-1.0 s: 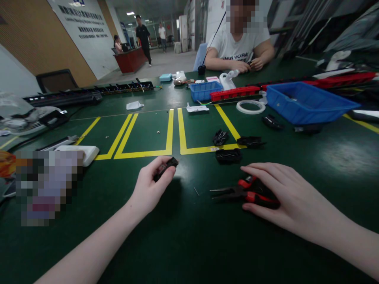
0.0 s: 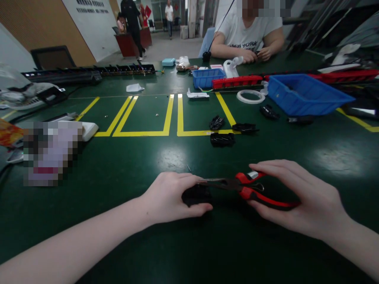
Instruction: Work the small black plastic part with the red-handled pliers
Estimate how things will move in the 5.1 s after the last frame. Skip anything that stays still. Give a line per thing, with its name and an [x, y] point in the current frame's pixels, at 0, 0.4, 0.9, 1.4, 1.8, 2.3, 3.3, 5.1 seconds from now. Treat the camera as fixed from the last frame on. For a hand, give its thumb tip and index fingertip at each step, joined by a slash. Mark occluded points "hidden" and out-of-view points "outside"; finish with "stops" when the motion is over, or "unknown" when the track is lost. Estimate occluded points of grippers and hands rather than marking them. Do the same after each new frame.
red-handled needle-nose pliers: [246, 187] [243, 191] [242, 193] [245, 189] [245, 190] [243, 190] [248, 192] [265, 213]
left hand: [210, 208]/[211, 186] [210, 208]/[210, 186] [210, 207]/[211, 176] [210, 209]/[213, 174] [210, 207]/[213, 176] [209, 206]/[207, 184] [210, 216]/[211, 189] [207, 206]/[211, 186]
right hand: [253, 194]/[249, 170] [253, 197]/[246, 169] [254, 196]/[247, 172] [256, 196]/[250, 168] [258, 195]/[251, 172] [251, 198]/[249, 177] [259, 196]/[254, 176] [276, 218]/[270, 177]

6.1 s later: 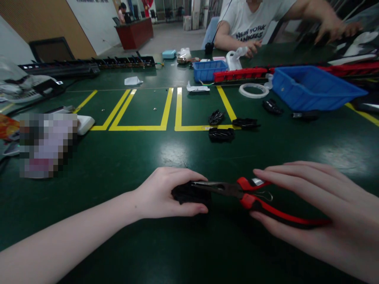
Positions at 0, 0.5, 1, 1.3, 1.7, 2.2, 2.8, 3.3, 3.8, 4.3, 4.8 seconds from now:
left hand: [206, 209]/[210, 184] [205, 212]/[208, 185] [204, 217]/[211, 187] [205, 219]/[210, 188] [204, 222]/[211, 192] [204, 221]/[211, 191] [204, 221]/[211, 192] [204, 220]/[210, 191] [205, 221]/[211, 191] [203, 217]/[208, 191] [204, 222]/[209, 193]
right hand: [264, 201]/[256, 173] [259, 205]/[253, 176] [262, 204]/[257, 176] [259, 204]/[253, 176] [261, 205]/[256, 177] [264, 206]/[259, 178] [261, 206]/[255, 178] [260, 204]/[253, 177] [260, 203]/[253, 176] [252, 197]/[242, 169] [261, 195]/[256, 166]

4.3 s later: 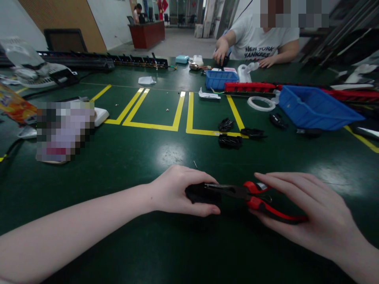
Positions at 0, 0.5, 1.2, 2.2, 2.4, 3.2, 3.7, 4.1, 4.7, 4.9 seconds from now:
red-handled needle-nose pliers: [251, 196] [259, 199] [261, 196] [261, 200] [261, 200] [259, 200] [258, 197] [257, 197] [256, 198] [260, 197]
left hand: [218, 214]/[221, 192] [218, 219]/[222, 194] [218, 218]/[220, 194] [218, 221]/[223, 194] [218, 221]/[225, 195] [216, 223]/[224, 199] [215, 217]/[222, 193] [217, 220]/[222, 191] stops
right hand: [260, 202]/[255, 175] [269, 201]/[271, 173] [266, 200]/[267, 171] [270, 203]/[263, 175] [270, 202]/[263, 175] [268, 202]/[262, 175] [266, 200]/[259, 177] [264, 203]/[260, 181] [266, 203]/[259, 180] [269, 201]/[262, 179]

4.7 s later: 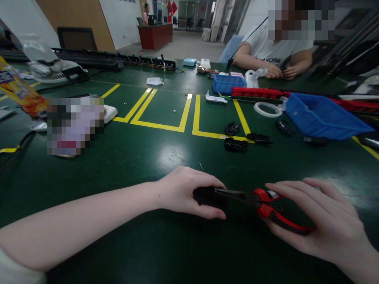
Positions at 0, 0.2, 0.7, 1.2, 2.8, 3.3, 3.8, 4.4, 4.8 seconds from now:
red-handled needle-nose pliers: [262, 203] [266, 203] [264, 203] [262, 203] [272, 196] [262, 200] [261, 202] [259, 207] [259, 208]
small black plastic part: [210, 198] [210, 198] [209, 198] [210, 199] [217, 177] [209, 184] [208, 187] [208, 196] [207, 199]
left hand: [223, 224]/[228, 196] [223, 224]/[228, 196] [222, 222]/[226, 198] [224, 223]/[226, 200] [223, 203]/[228, 156] [219, 214]/[224, 165] [220, 213]/[225, 160] [217, 228]/[221, 184] [218, 230]/[222, 187]
right hand: [271, 208]/[266, 185] [275, 207]/[269, 185] [273, 209]/[265, 179] [272, 207]/[263, 183] [273, 205]/[274, 183] [267, 209]/[265, 186] [267, 207]/[267, 187] [266, 214]/[258, 192] [265, 217]/[257, 192]

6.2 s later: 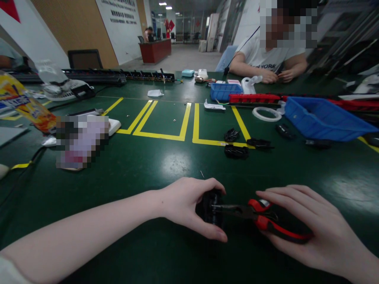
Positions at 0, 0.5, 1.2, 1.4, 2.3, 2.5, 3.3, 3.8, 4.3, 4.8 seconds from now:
red-handled needle-nose pliers: [258, 215] [258, 218] [257, 213] [258, 212] [267, 211] [268, 217] [273, 221] [275, 219] [264, 203] [279, 190]
small black plastic part: [210, 209] [210, 211] [210, 208] [210, 209] [208, 212] [207, 211] [207, 216] [208, 216] [207, 198] [199, 188]
small metal pin: hidden hidden hidden hidden hidden hidden hidden [234, 243] [234, 243] [261, 269]
left hand: [222, 241]/[226, 196] [220, 241]/[232, 186] [223, 239]/[230, 190] [224, 240]/[230, 190] [222, 244]/[233, 195] [225, 246]/[229, 207] [225, 252]/[225, 216] [225, 250]/[229, 212] [223, 217]/[224, 182] [212, 215]/[217, 165]
right hand: [268, 219]/[258, 196] [270, 223]/[257, 201] [268, 217]/[260, 194] [266, 217]/[258, 194] [277, 216]/[266, 192] [277, 221]/[265, 196] [280, 228]/[269, 201] [283, 225]/[271, 198] [269, 213]/[256, 184] [272, 264]/[262, 274]

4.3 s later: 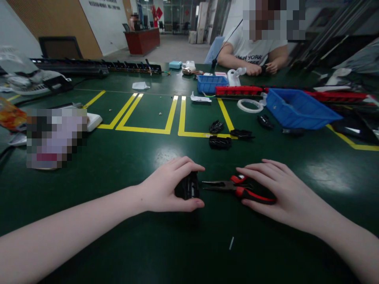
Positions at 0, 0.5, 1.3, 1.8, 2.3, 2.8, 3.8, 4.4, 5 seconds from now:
red-handled needle-nose pliers: [239, 186] [248, 172] stops
small black plastic part: [188, 186] [174, 175] [196, 206] [198, 204] [197, 201] [197, 199] [194, 197] stops
left hand: [203, 203]/[205, 171] [183, 199]/[194, 153] [205, 232]/[217, 187] [211, 231]/[217, 162] [215, 228]/[214, 154] [213, 232]/[216, 156] [208, 222]/[215, 165] [208, 219]/[213, 170] [206, 213]/[209, 170]
right hand: [246, 196]/[236, 170] [245, 239]/[236, 249] [232, 210]/[228, 220] [208, 181]/[213, 188] [203, 164]/[205, 173] [204, 168]/[204, 171] [207, 190]/[204, 196] [205, 192]/[204, 198] [207, 188]/[198, 195]

